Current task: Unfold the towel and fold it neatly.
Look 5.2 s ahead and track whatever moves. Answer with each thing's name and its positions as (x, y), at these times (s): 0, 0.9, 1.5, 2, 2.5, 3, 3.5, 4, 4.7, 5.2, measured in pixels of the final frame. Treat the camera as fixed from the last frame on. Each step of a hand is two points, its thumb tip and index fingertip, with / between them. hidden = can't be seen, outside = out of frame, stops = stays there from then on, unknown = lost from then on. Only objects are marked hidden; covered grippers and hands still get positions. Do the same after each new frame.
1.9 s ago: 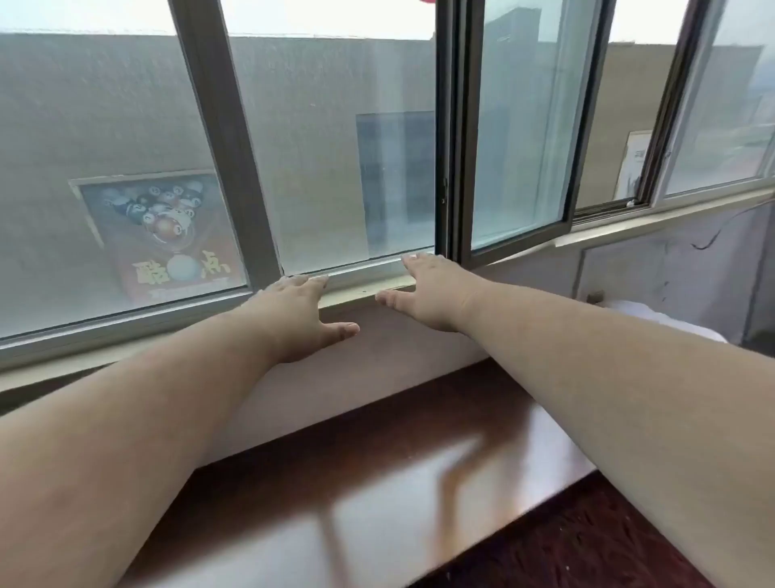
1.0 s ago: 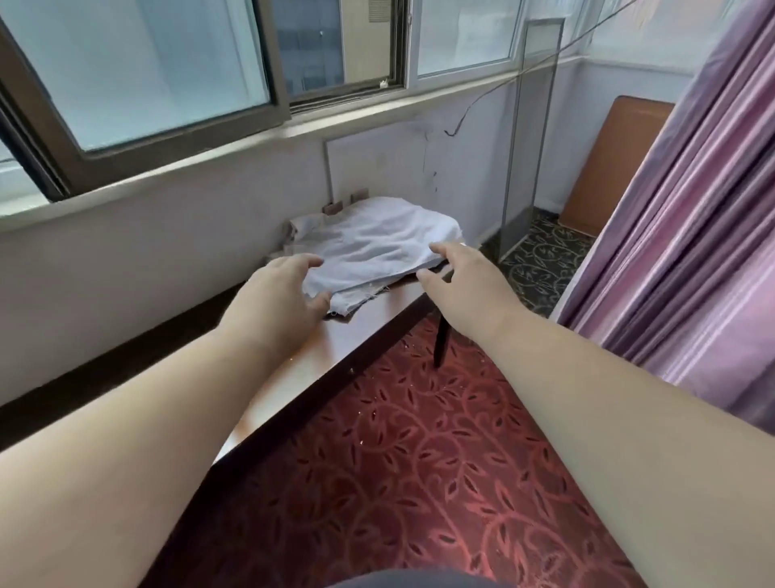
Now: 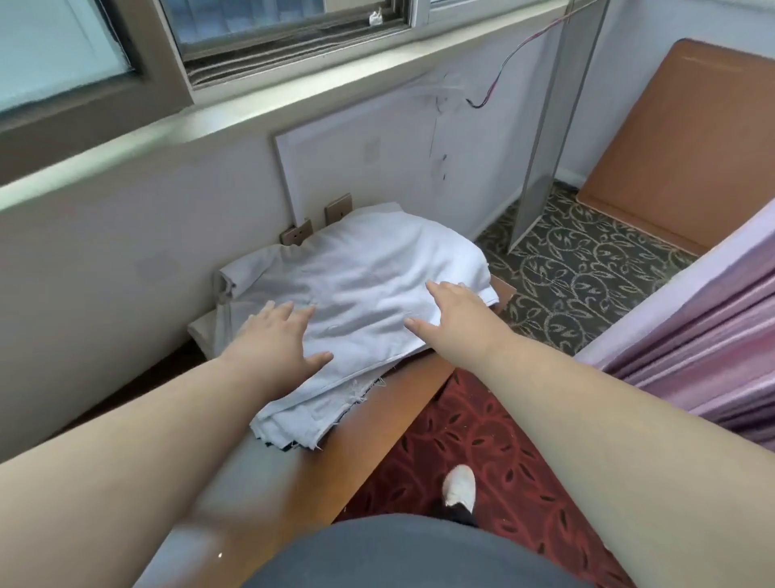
white towel: (363, 295) (370, 296) (381, 295) (355, 293) (313, 328) outside outside outside outside outside
left hand: (332, 349)/(310, 297) (330, 248)/(315, 231) (351, 244)/(330, 236) (321, 244)/(313, 239) (239, 278)/(227, 271) outside unknown
right hand: (407, 317)/(431, 280) (366, 234)/(364, 210) (373, 243)/(362, 220) (349, 233)/(328, 231) (269, 258)/(241, 249) outside unknown

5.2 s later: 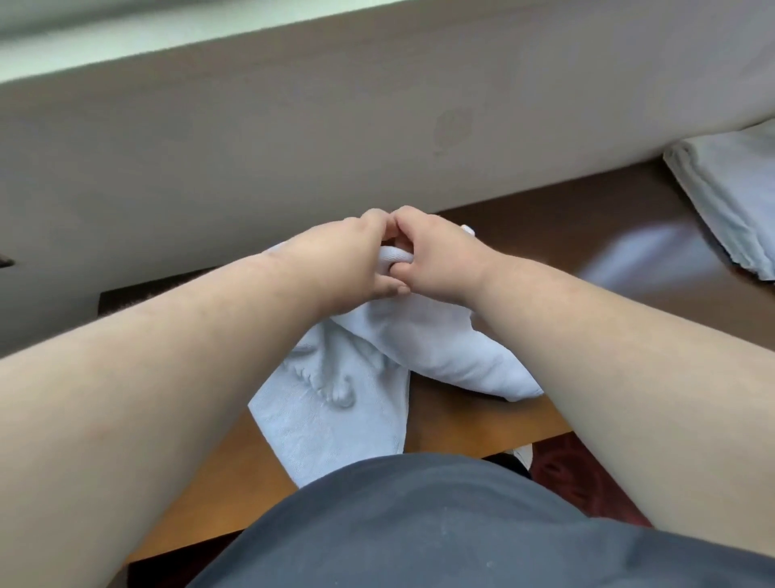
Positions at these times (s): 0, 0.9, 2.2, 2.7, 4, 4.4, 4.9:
white towel: (369, 352) (473, 306) (499, 281) (459, 332) (412, 362) (348, 298) (377, 313)
left hand: (402, 284)/(391, 236) (560, 183)/(553, 177) (643, 373)/(639, 323) (421, 359)/(406, 325) (294, 378)/(278, 382) (288, 384)/(270, 384) (267, 437)/(252, 427)
right hand: (395, 269)/(386, 242) (552, 333)/(546, 320) (666, 329)/(657, 334) (477, 343)/(474, 310) (269, 259)/(270, 252) (267, 328)/(269, 319) (281, 398)/(280, 383)

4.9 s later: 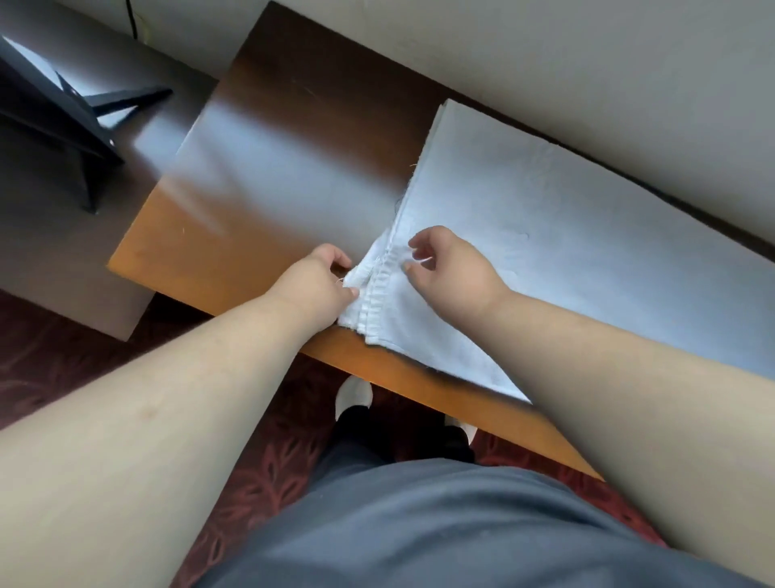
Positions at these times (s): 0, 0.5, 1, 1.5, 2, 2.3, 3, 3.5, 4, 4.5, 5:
white towel: (581, 255) (581, 283) (577, 276) (573, 281) (570, 271) (564, 268) (576, 268) (588, 265) (577, 259) (560, 256) (588, 287)
left hand: (356, 285)/(347, 265) (362, 288)/(348, 286) (354, 303)/(347, 278) (356, 309)/(356, 306) (380, 217)/(375, 199) (380, 206)/(387, 206) (439, 180)/(427, 179) (459, 116)/(456, 100) (458, 105)/(460, 77) (453, 113)/(461, 84) (440, 250)/(459, 210)
right hand: (406, 261)/(412, 246) (399, 312)/(406, 314) (382, 334)/(386, 305) (388, 318)/(390, 309) (385, 306)/(385, 295) (405, 316)/(399, 304) (387, 333)/(383, 318) (384, 298)/(387, 297) (373, 266)/(373, 265) (359, 259)/(351, 248) (350, 337)/(363, 273)

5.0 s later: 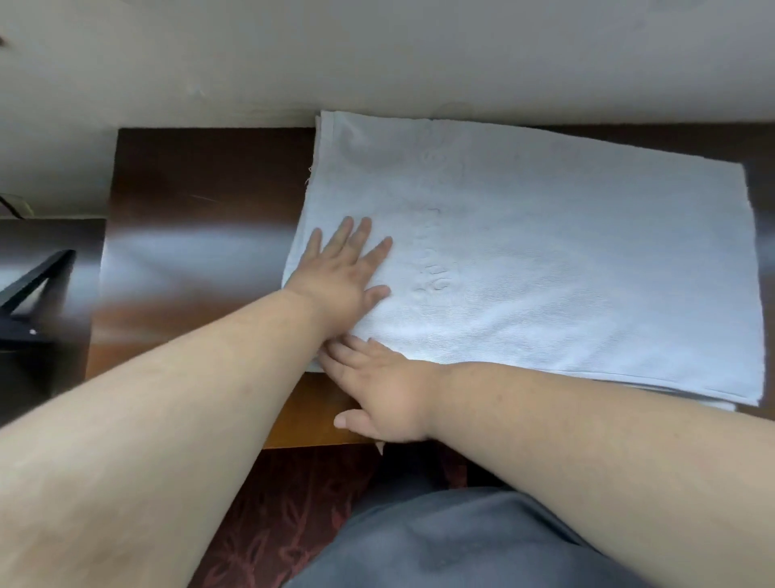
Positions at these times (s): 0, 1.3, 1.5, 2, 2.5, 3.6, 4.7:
white towel: (533, 257) (588, 286) (598, 278) (589, 277) (571, 274) (645, 293) (696, 301)
left hand: (384, 283)/(385, 235) (691, 388)/(710, 372) (693, 373)/(716, 356) (708, 374)/(725, 356) (705, 382)/(712, 373) (768, 234)/(746, 222) (760, 120)/(752, 90)
right hand: (334, 413)/(320, 343) (720, 406)/(740, 420) (722, 401)/(719, 415) (743, 380)/(730, 364) (766, 384)/(747, 377) outside outside

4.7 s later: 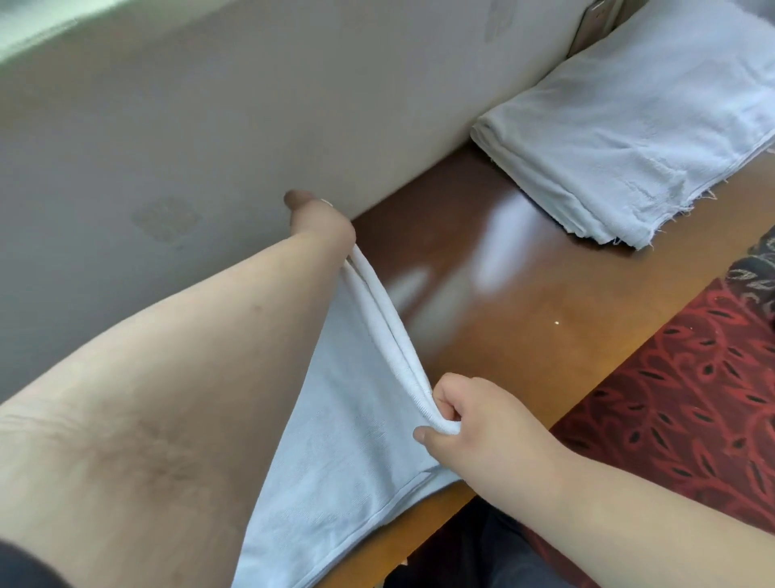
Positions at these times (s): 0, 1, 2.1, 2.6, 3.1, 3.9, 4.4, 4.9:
white towel: (339, 436) (152, 517) (205, 475) (236, 464) (160, 502) (221, 520) (223, 493) (202, 508)
left hand: (337, 232)/(325, 211) (5, 461)/(24, 430) (208, 490)/(226, 418) (249, 516)/(231, 478) outside outside outside outside
right hand: (416, 429)/(451, 416) outside (285, 454)/(293, 403) (298, 491)/(331, 480) outside (136, 551)/(140, 549) (104, 465)/(97, 428) (61, 467)/(66, 459)

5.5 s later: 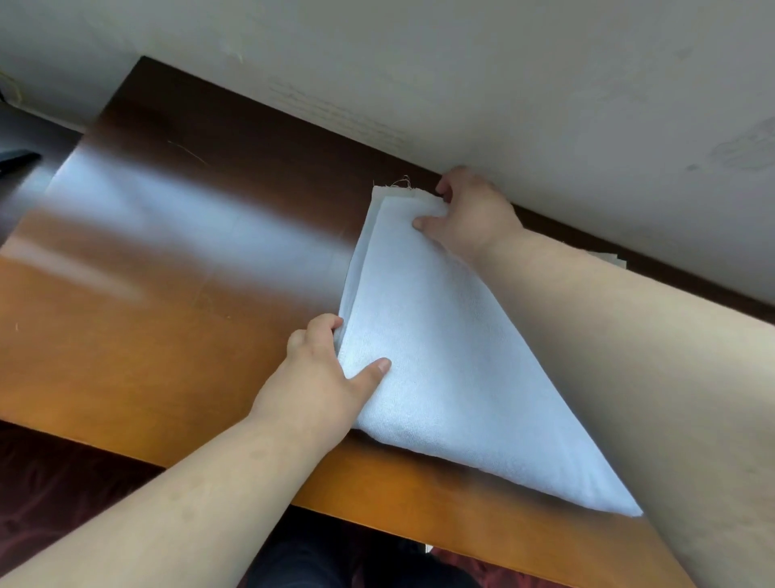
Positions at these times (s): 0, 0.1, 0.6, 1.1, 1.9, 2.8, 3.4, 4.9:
white towel: (484, 352) (485, 351) (465, 326) (475, 330) (496, 380) (479, 359) (477, 349) (485, 370)
left hand: (387, 359)/(338, 315) (384, 358)/(339, 316) (354, 349)/(335, 323) (426, 201)/(401, 155) (630, 322)/(633, 290) (539, 265)/(521, 244) (442, 224)/(430, 211) (325, 351)/(303, 366)
right hand: (417, 217)/(437, 195) (420, 215)/(438, 198) (394, 196)/(413, 177) (604, 284)/(610, 287) (650, 318)/(640, 320) (640, 309)/(627, 311) (640, 309)/(629, 311) (602, 510)/(594, 505)

